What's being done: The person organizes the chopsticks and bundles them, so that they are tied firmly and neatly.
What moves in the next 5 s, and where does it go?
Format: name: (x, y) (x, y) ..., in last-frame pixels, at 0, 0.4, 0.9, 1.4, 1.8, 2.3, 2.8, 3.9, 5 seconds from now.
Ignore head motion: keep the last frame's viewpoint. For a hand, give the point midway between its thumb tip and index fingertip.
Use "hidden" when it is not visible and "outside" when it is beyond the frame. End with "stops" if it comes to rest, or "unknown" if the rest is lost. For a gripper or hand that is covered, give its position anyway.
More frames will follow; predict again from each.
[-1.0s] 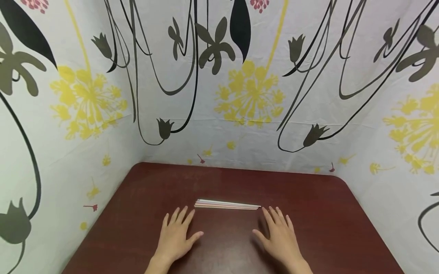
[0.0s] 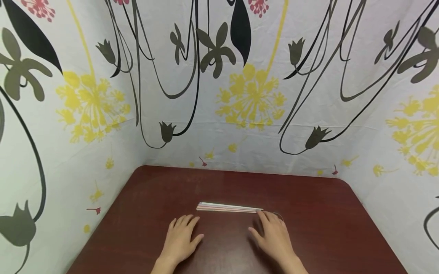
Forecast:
left hand: (205, 227) (206, 225) (207, 223) (208, 221) (209, 219) (209, 219) (210, 216) (213, 211) (217, 207)
right hand: (258, 220) (255, 217) (252, 214) (250, 215) (246, 213) (243, 211) (241, 211) (236, 210) (237, 208)

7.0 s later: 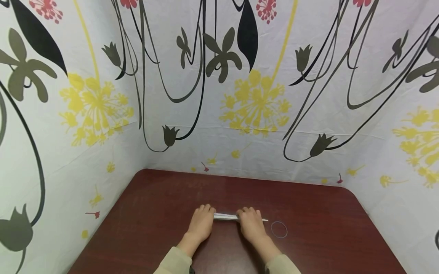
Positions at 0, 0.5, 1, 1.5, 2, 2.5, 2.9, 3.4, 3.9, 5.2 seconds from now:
right hand: (243, 219) (244, 219) (245, 220) (245, 222) (243, 223) (242, 223) (238, 223) (256, 206) (259, 198) (253, 201)

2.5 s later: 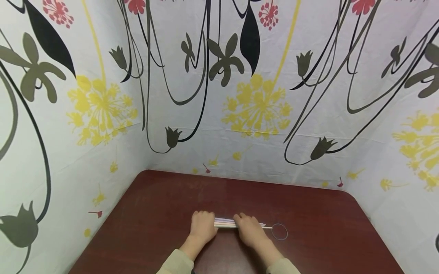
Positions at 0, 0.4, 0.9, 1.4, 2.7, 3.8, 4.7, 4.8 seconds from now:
bunch of pastel chopsticks: (233, 224) (232, 224) (228, 220) (228, 216) (226, 218) (228, 221) stops
blue rubber band: (280, 231) (280, 231) (280, 231) (280, 231) (280, 231) hidden (272, 224) (269, 223)
left hand: (217, 226) (214, 228) (210, 224) (215, 216) (215, 216) (212, 217) (214, 220) (215, 219)
right hand: (243, 225) (239, 224) (257, 208) (260, 200) (254, 202) (271, 206) (277, 225) (276, 221)

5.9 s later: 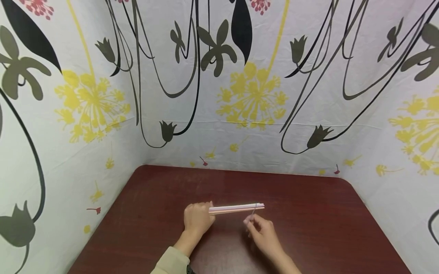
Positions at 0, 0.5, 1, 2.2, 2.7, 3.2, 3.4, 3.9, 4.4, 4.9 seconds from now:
bunch of pastel chopsticks: (228, 209) (224, 205) (224, 204) (224, 209) (226, 212) (227, 211) (226, 210) (221, 205) stops
blue rubber band: (254, 212) (248, 211) (252, 211) (248, 211) (251, 215) (252, 213) (252, 212) (246, 209) stops
left hand: (212, 208) (207, 205) (206, 204) (206, 205) (207, 206) (208, 205) (208, 205) (202, 203) (203, 207) (204, 207)
right hand: (248, 223) (247, 218) (258, 212) (253, 217) (261, 214) (251, 218) (252, 216) (247, 223) (259, 214) (250, 214)

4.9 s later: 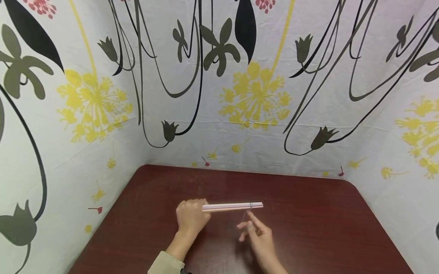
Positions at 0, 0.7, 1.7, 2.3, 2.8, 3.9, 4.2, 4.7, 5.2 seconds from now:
bunch of pastel chopsticks: (224, 207) (224, 213) (223, 213) (225, 215) (230, 217) (231, 219) stops
blue rubber band: (249, 208) (252, 213) (249, 214) (248, 216) (248, 219) (245, 221) (244, 221) stops
left hand: (205, 208) (206, 208) (206, 208) (206, 209) (211, 210) (213, 211) stops
right hand: (252, 216) (267, 218) (259, 214) (254, 217) (250, 220) (248, 223) stops

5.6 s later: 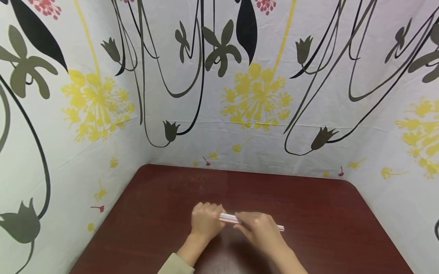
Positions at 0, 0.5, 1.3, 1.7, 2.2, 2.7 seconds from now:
bunch of pastel chopsticks: (242, 221) (239, 220) (230, 216) (230, 214) stops
blue rubber band: (239, 220) (239, 220) (228, 216) (235, 214) stops
right hand: (239, 223) (239, 221) (251, 218) (258, 217) (263, 215) (261, 214)

